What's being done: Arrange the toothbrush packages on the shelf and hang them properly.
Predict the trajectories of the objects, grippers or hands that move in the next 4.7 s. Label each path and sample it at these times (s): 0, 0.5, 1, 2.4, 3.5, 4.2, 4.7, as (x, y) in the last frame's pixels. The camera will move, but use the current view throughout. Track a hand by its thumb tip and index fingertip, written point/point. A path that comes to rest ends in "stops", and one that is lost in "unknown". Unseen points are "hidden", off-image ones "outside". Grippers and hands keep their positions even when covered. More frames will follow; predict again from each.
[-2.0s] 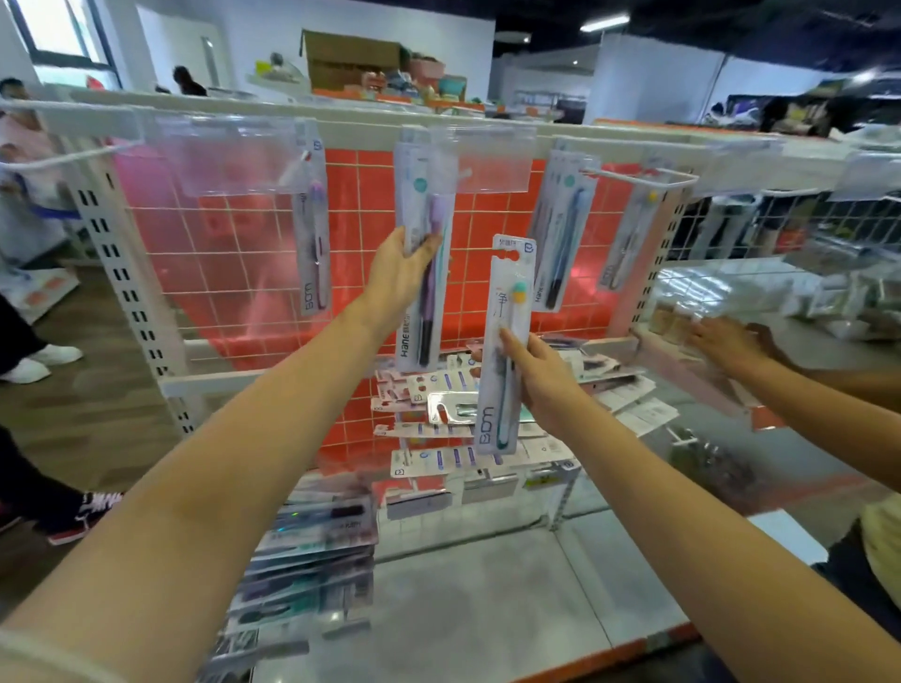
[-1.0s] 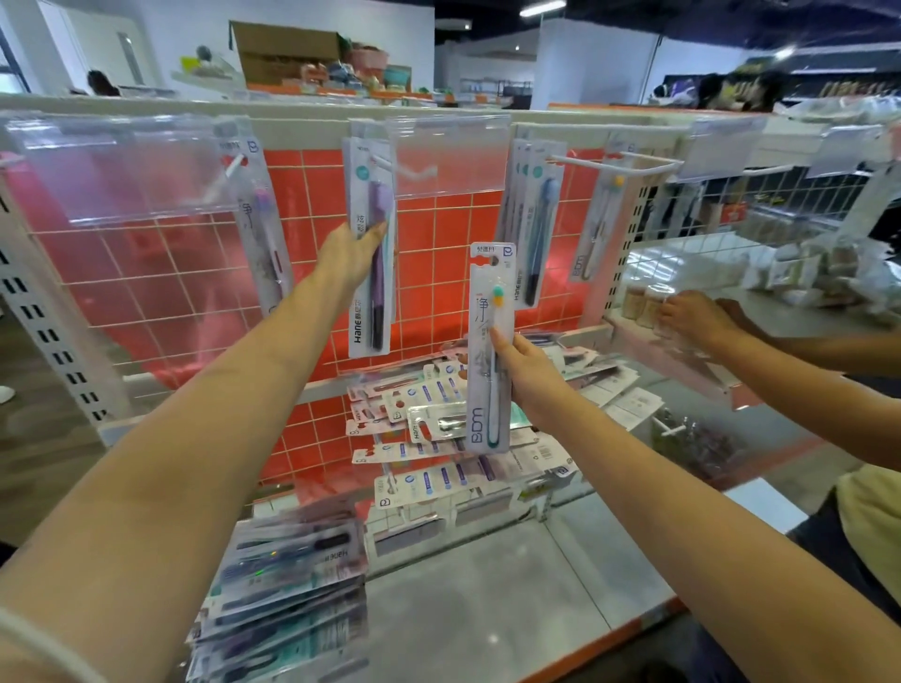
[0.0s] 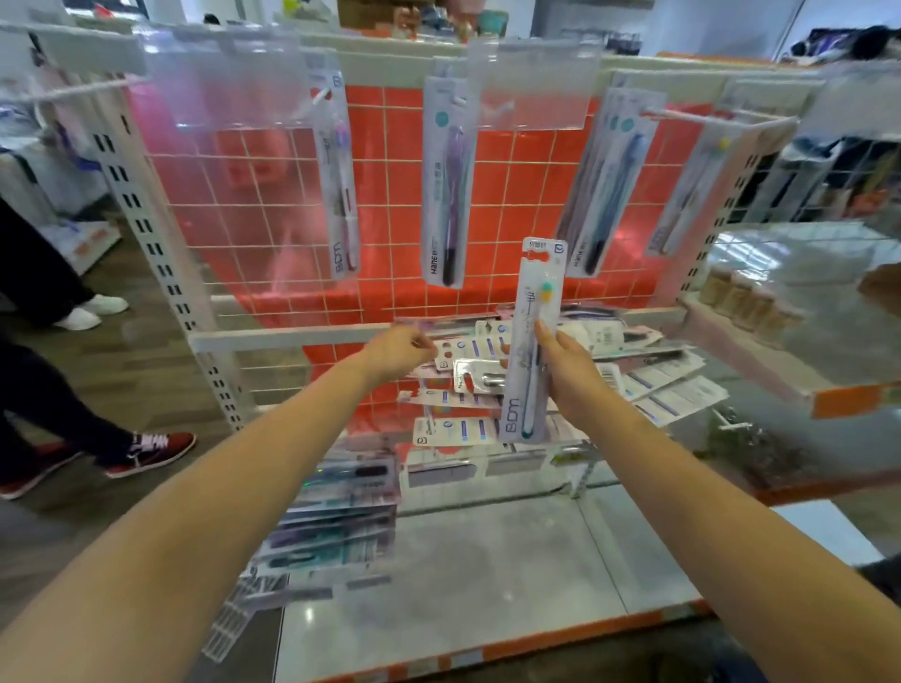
BDM toothbrush package with green-yellow bristles: (534, 341) (538, 340) (405, 359) (8, 270) (159, 175) (255, 245) (255, 245)
left hand: (438, 350)/(435, 351) (456, 371)/(450, 370) (335, 404)/(325, 403) (163, 394)/(170, 398) (202, 418)/(210, 419) (415, 357)/(415, 353) (540, 313)/(532, 305)
right hand: (534, 319)/(516, 334) (524, 319)/(511, 333) (378, 336)/(367, 345) (98, 220)/(107, 228) (180, 171)/(209, 193) (443, 336)/(442, 325) (611, 348)/(603, 330)

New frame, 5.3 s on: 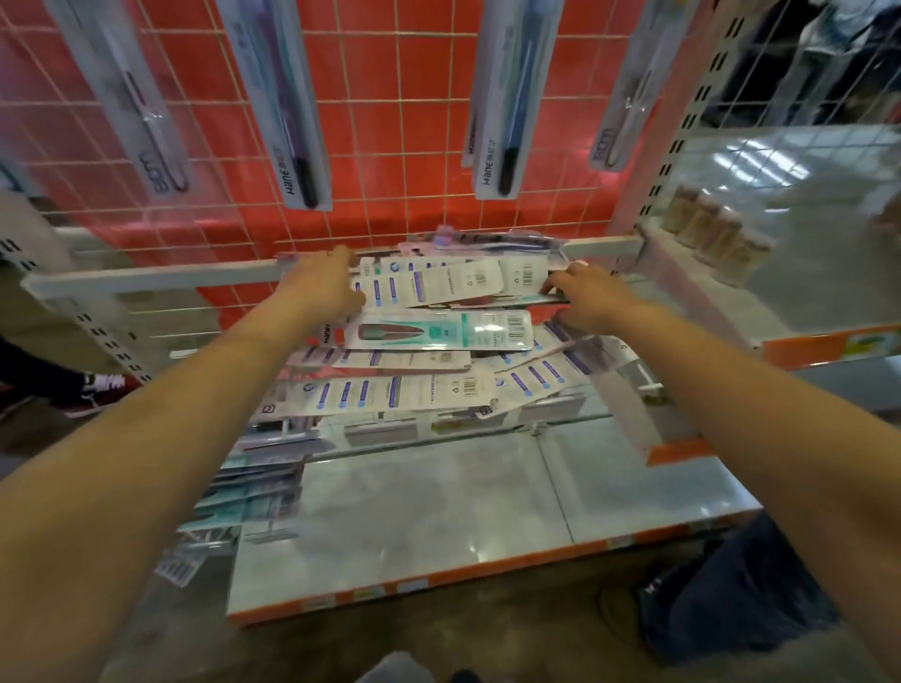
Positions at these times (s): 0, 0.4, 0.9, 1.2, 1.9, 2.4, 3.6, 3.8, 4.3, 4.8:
BDM toothbrush package with pink-purple bristles: (450, 280) (440, 278) (444, 275) (449, 282) (492, 331) (494, 309) (188, 340) (116, 357) outside outside
pink Hanebi toothbrush package: hidden hidden (529, 287) (550, 243) (508, 269) (537, 287) (332, 301) (285, 333) (196, 376) (110, 321)
left hand: (358, 299)/(349, 265) (356, 294)/(340, 271) (341, 289)/(365, 277) (345, 267)/(357, 252) (412, 274)/(429, 269) (435, 246)/(426, 229) (246, 288)/(271, 294) (197, 300)/(225, 304) (70, 337)/(116, 330) outside
right hand: (550, 307)/(540, 282) (548, 301)/(538, 283) (592, 302)/(570, 274) (600, 286)/(592, 277) (494, 304)/(492, 319) (495, 305)/(494, 308) (303, 347)/(300, 315) (253, 357)/(246, 335) (164, 365)/(162, 376) (83, 303)/(93, 304)

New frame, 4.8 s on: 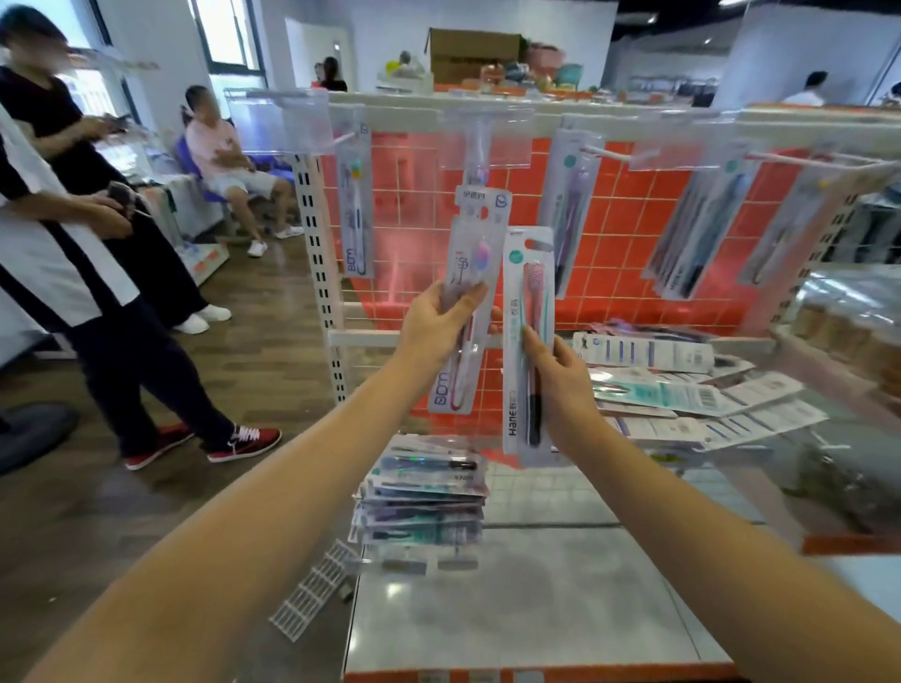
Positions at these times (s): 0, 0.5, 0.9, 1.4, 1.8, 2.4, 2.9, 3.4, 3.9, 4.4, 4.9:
BDM toothbrush package with pink-purple bristles: (467, 300) (478, 263) (474, 256) (467, 235) (466, 226) (460, 218) (457, 210) (467, 212) (456, 216) stops
pink Hanebi toothbrush package: (528, 342) (546, 320) (559, 326) (570, 308) (562, 300) (554, 296) (592, 304) (620, 326) (639, 346) (667, 341) (756, 432)
left hand: (487, 287)/(480, 285) (497, 243)/(500, 244) (498, 233)/(500, 239) (494, 210)/(499, 218) (489, 200)/(492, 212) (488, 194)/(490, 205) (484, 203)/(468, 224) (491, 278)/(475, 284) (554, 330)/(544, 333) (581, 340)/(567, 338) (649, 422)/(644, 411)
right hand: (522, 331)/(515, 333) (540, 307)/(535, 313) (554, 312)/(546, 317) (567, 294)/(560, 301) (559, 284)/(554, 293) (552, 286)/(543, 286) (589, 296)/(580, 300) (621, 314)/(613, 311) (643, 331)/(627, 336) (655, 344)/(649, 337) (738, 450)/(733, 429)

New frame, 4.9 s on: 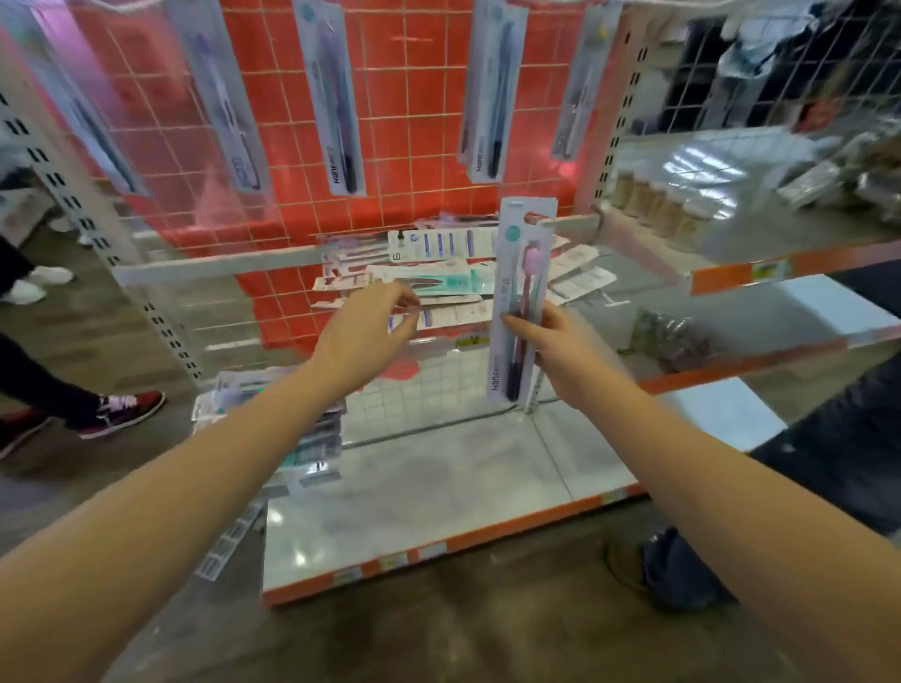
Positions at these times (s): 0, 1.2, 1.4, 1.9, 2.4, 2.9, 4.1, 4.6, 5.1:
pink Hanebi toothbrush package: (520, 300) (545, 391) (542, 391) (578, 367) (573, 344) (553, 315) (525, 301) stops
left hand: (415, 308)/(418, 298) (505, 393)/(499, 377) (499, 391)/(492, 386) (515, 392)/(510, 376) (497, 394)/(492, 380) (494, 399)/(490, 391) (471, 410)/(472, 413) (507, 438)/(497, 426) (575, 419)/(564, 405)
right hand: (504, 319)/(503, 301) (542, 397)/(539, 390) (539, 395)/(537, 385) (580, 366)/(576, 360) (576, 338)/(572, 333) (553, 310)/(546, 315) (513, 402)/(515, 391) (529, 430)/(529, 421) (601, 405)/(594, 401)

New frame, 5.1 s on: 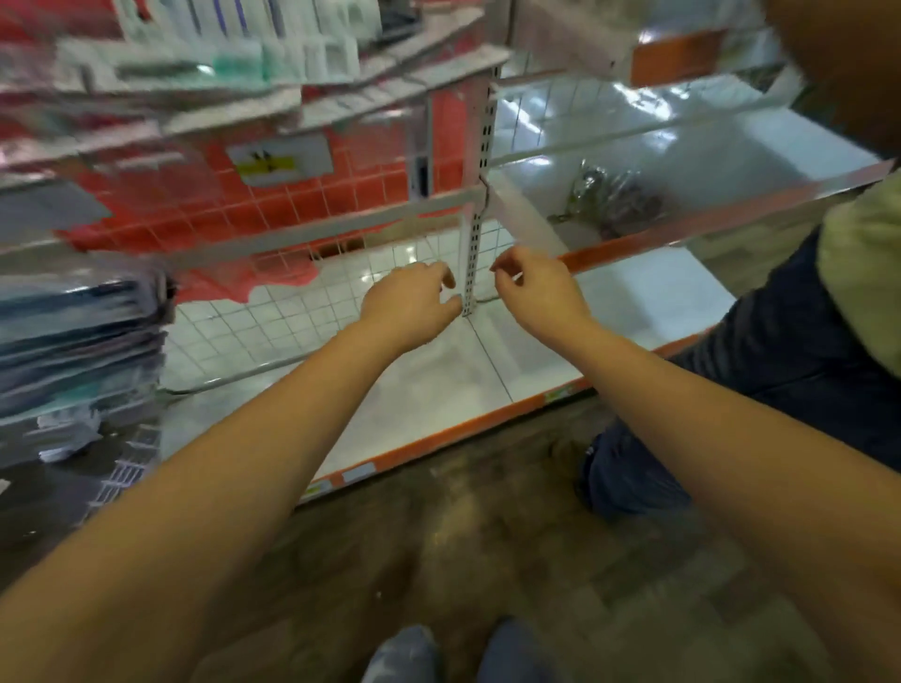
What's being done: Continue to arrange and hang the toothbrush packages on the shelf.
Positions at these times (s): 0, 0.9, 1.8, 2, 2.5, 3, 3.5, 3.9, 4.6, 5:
teal Hanebi toothbrush package: (219, 67) (219, 67) (194, 40) outside outside outside outside outside outside outside
BDM toothbrush package with pink-purple bristles: (246, 20) (246, 20) (246, 20) (246, 20) (268, 17) (286, 8) outside (172, 26) (223, 57) (138, 38)
left hand: (461, 290)/(451, 275) (60, 69)/(70, 75) (90, 62)/(87, 80) (105, 43)/(105, 65) outside outside outside outside/(145, 5) outside/(229, 27) outside/(161, 10)
right hand: (498, 267)/(492, 265) (342, 4)/outside (273, 54)/(251, 22) outside outside outside outside outside/(291, 3) outside/(278, 30) outside

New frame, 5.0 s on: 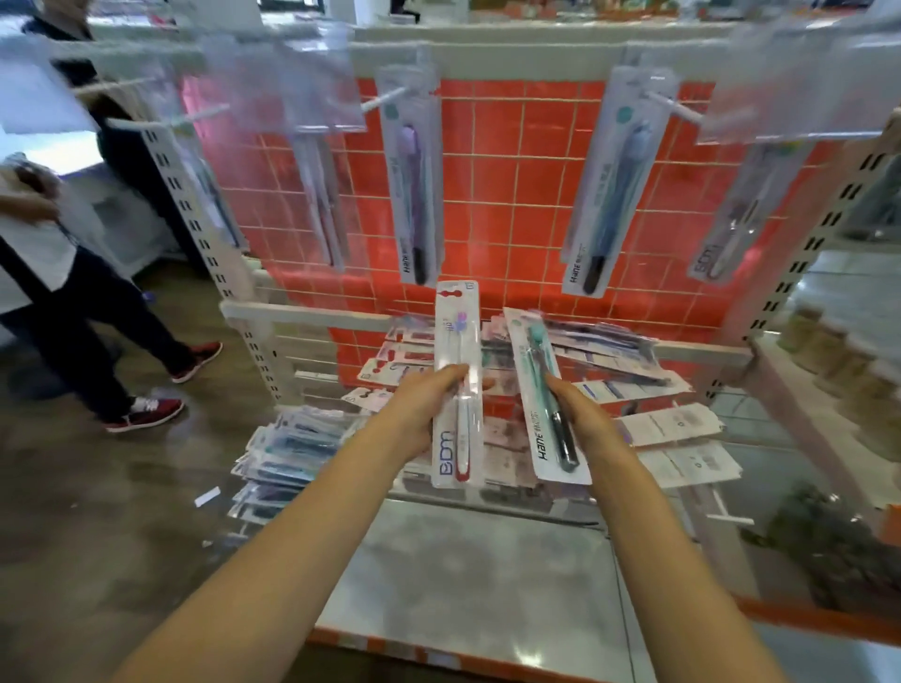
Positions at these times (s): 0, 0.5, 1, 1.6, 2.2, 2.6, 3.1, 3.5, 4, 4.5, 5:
teal Hanebi toothbrush package: (546, 396) (427, 394) (375, 399) (377, 427) (450, 516) (415, 515) (298, 402) (261, 388) (245, 377) (280, 367) (332, 366)
BDM toothbrush package with pink-purple bristles: (456, 384) (335, 381) (277, 383) (277, 410) (330, 491) (278, 503) (141, 377) (97, 342) (86, 267) (184, 227) (264, 185)
left hand: (469, 372)/(477, 377) (362, 381)/(382, 375) (305, 355)/(340, 357) (312, 385)/(342, 386) (373, 448)/(410, 438) (332, 435)/(368, 444) (207, 336)/(239, 348) (182, 310)/(190, 336) (157, 242)/(190, 261) (229, 203)/(263, 215) (301, 166)/(316, 193)
right hand: (543, 374)/(521, 397) (420, 386)/(416, 368) (368, 377)/(360, 369) (369, 403)/(354, 397) (448, 484)/(423, 465) (403, 481)/(383, 468) (290, 369)/(284, 368) (254, 353)/(246, 353) (241, 344)/(232, 350) (270, 334)/(271, 342) (332, 334)/(320, 342)

